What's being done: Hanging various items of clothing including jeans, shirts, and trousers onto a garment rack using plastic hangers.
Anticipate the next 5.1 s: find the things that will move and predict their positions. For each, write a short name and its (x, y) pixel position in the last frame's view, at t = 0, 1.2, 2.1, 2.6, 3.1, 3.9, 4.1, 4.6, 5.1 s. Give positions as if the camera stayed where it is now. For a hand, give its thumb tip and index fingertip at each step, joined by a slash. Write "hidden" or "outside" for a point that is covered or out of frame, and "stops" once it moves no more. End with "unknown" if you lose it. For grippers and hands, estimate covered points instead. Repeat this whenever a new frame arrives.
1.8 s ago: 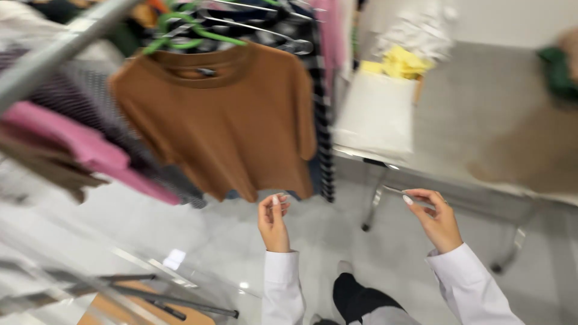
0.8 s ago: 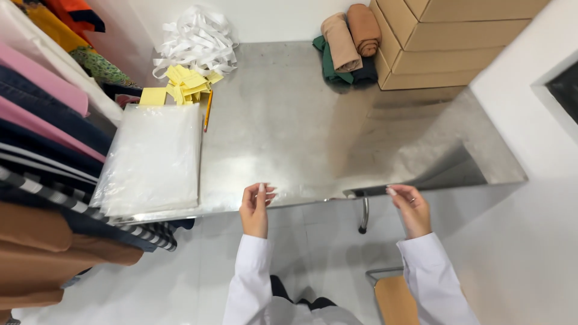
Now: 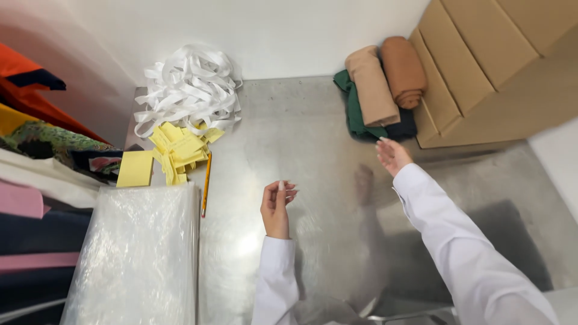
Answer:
tan shirt with pink label: (371, 86) (315, 188) (355, 318) outside outside outside outside outside outside
left hand: (281, 185)/(285, 183) (319, 178)/(320, 183) outside/(300, 292) outside outside outside outside outside outside
right hand: (383, 139)/(381, 138) (354, 233)/(350, 218) (391, 293)/(379, 277) (433, 316)/(417, 305) outside/(322, 303) outside outside outside outside

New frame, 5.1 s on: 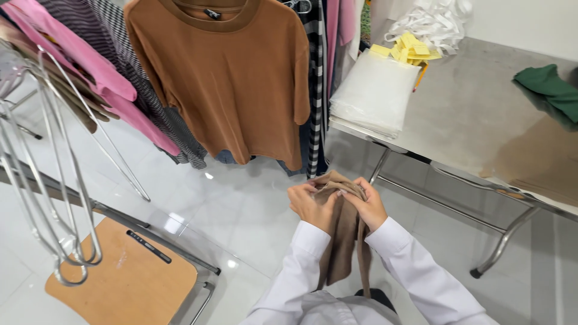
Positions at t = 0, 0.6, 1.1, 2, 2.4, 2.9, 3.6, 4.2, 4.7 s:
tan shirt with pink label: (341, 226) (355, 207) (340, 215) (229, 247) (186, 219) (237, 213) (310, 230) (361, 241) (363, 235)
silver wire hanger: (92, 125) (92, 125) (92, 125) (92, 125) (96, 111) (231, 92) (387, 168) (423, 206) (401, 197)
left hand: (341, 194)/(314, 193) (325, 183)/(321, 184) (268, 208)/(262, 212) (208, 204)/(206, 202) (188, 189)/(186, 201) (185, 179)/(189, 194) (308, 185)/(305, 199) (356, 190)/(351, 205) (357, 189)/(350, 205)
right hand: (340, 192)/(345, 188) (382, 170)/(379, 168) (380, 166)/(389, 168) (187, 154)/(177, 140) (160, 132)/(162, 133) (286, 146)/(299, 162) (407, 157)/(395, 183) (429, 179)/(429, 208) (410, 187)/(413, 211)

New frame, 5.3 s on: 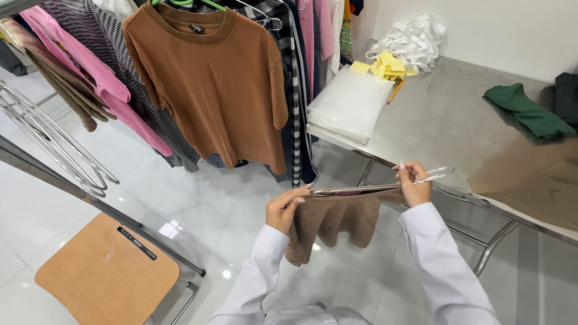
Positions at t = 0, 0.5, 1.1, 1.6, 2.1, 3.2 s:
tan shirt with pink label: (336, 219) (347, 228) (349, 223) (303, 200) (246, 130) (196, 84)
silver wire hanger: (379, 187) (379, 186) (359, 180) (296, 153) (222, 60) (170, 21)
left hand: (305, 196)/(311, 193) (311, 196)/(313, 189) (312, 200)/(306, 197) (251, 173)/(248, 175) (198, 100)/(195, 94) (258, 119)/(262, 120)
right hand: (401, 165)/(397, 167) (396, 167)/(392, 167) (353, 178)/(351, 170) (347, 170)/(346, 162) (294, 92)/(296, 92) (317, 123)/(317, 120)

